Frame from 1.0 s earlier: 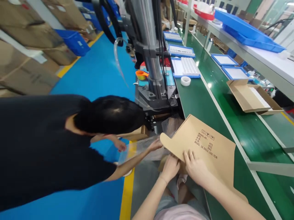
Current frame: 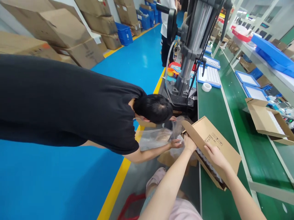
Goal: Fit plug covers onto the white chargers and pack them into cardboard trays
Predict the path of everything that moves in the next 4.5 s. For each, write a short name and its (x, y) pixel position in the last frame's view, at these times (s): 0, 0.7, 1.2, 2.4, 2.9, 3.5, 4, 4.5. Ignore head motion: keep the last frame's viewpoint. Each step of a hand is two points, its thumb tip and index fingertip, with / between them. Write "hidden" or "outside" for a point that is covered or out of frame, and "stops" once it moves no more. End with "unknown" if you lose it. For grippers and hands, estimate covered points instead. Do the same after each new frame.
printed brown cardboard box: (214, 149) (218, 148) (211, 151) (208, 154) (207, 153) (207, 152) (209, 151) (211, 147)
left hand: (199, 137)/(197, 133) (194, 136)/(196, 132) (198, 141)/(200, 134) (182, 140)/(182, 136) (179, 140)/(182, 134) (181, 144)/(184, 135) (179, 141)/(197, 138) (184, 135)/(196, 138)
right hand: (206, 146)/(201, 147) (204, 148)/(201, 149) (229, 168)/(230, 161) (217, 200)/(221, 190) (211, 190)/(221, 186) (215, 194)/(224, 188) (216, 193)/(220, 170) (221, 185)/(219, 169)

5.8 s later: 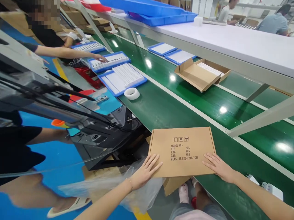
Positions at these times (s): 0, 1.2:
printed brown cardboard box: (182, 151) (175, 139)
left hand: (148, 173)/(162, 163) (171, 157)/(184, 147)
right hand: (219, 169)/(203, 162) (193, 160)/(184, 147)

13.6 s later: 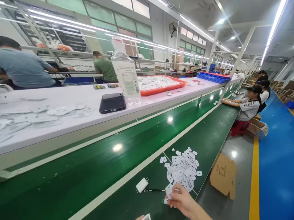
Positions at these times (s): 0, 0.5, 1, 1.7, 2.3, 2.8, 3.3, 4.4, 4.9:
white plug cover: (169, 190) (172, 178) (163, 183) outside outside outside outside outside hidden
right hand: (170, 192)/(173, 193) (173, 180)/(167, 181) (175, 189)/(168, 177) outside outside outside outside outside outside

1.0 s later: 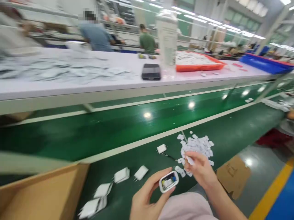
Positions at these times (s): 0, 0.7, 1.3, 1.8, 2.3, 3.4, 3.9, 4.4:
white charger: hidden (157, 192) (156, 192) (157, 196) (154, 200) (150, 197) hidden hidden
white plug cover: (190, 160) (158, 192) (157, 190) (155, 196) (154, 198) (134, 203) hidden hidden
right hand: (191, 168)/(186, 154) (166, 196)/(155, 192) (172, 194)/(156, 192) (169, 195)/(154, 190) (161, 187)/(151, 180) (156, 196)/(143, 198) outside unknown

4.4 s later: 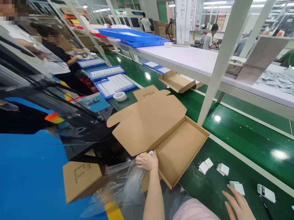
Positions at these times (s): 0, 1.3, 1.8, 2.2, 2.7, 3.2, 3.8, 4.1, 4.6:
white charger: (151, 153) hidden hidden (161, 156) stops
white charger: hidden hidden (248, 191) outside outside outside outside outside outside

